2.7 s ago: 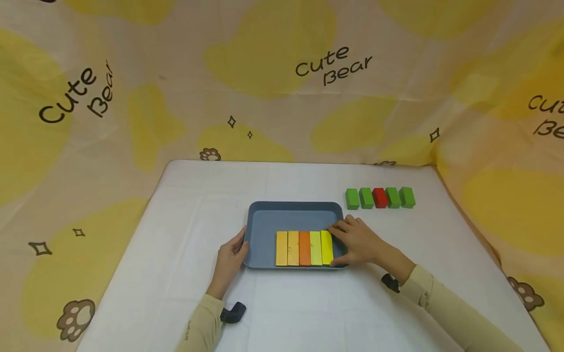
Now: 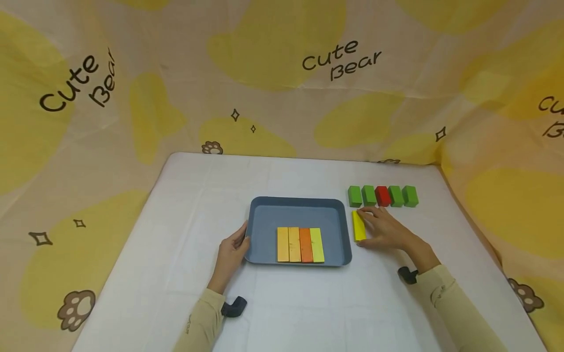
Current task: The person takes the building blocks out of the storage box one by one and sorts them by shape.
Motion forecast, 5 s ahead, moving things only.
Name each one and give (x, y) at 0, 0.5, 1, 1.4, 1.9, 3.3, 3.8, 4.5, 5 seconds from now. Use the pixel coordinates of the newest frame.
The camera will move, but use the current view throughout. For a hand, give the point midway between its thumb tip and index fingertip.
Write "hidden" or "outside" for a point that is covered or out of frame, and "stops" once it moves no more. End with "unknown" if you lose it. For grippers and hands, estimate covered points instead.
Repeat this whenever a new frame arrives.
pale lime-yellow flat block: (317, 245) (317, 245) (316, 246) (317, 245) (318, 245) (375, 225) stops
right hand: (354, 228) (333, 234) (312, 247) (313, 246) (312, 247) (370, 226) (369, 227) (357, 230) (318, 240)

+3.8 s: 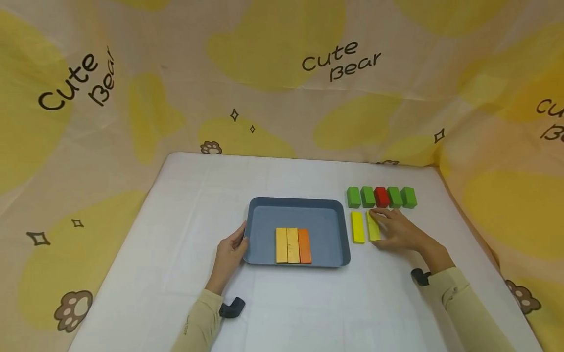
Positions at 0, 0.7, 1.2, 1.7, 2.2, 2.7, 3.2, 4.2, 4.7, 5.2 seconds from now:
orange flat block: (305, 245) (305, 245) (305, 245) (305, 247) (308, 245) (309, 244) (339, 229) (389, 226) stops
right hand: (368, 228) (356, 230) (317, 241) (298, 248) (301, 246) (300, 247) (332, 230) (384, 227) stops

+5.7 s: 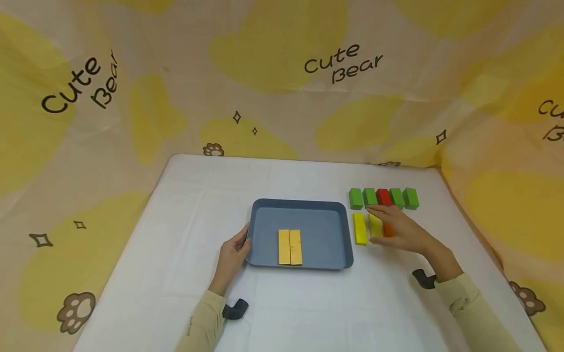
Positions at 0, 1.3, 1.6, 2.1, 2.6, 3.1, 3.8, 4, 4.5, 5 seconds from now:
amber flat block: (296, 246) (296, 248) (294, 249) (296, 249) (296, 248) (304, 245) (377, 225) (395, 225) (406, 227) (404, 227)
right hand: (364, 226) (293, 251) (294, 249) (291, 250) (291, 250) (299, 248) (376, 228) (393, 229) (403, 231) (401, 231)

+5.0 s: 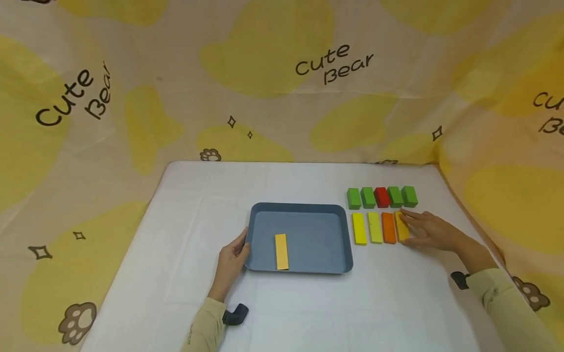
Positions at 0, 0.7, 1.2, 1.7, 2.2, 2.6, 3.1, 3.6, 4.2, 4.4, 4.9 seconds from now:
amber flat block: (281, 251) (281, 251) (281, 251) (281, 251) (282, 252) (291, 245) (291, 244) (298, 241) (346, 222) (374, 219) (419, 225)
right hand: (399, 230) (400, 229) (357, 222) (297, 245) (279, 255) (288, 248) (283, 248) (291, 243) (340, 223) (368, 220) (413, 226)

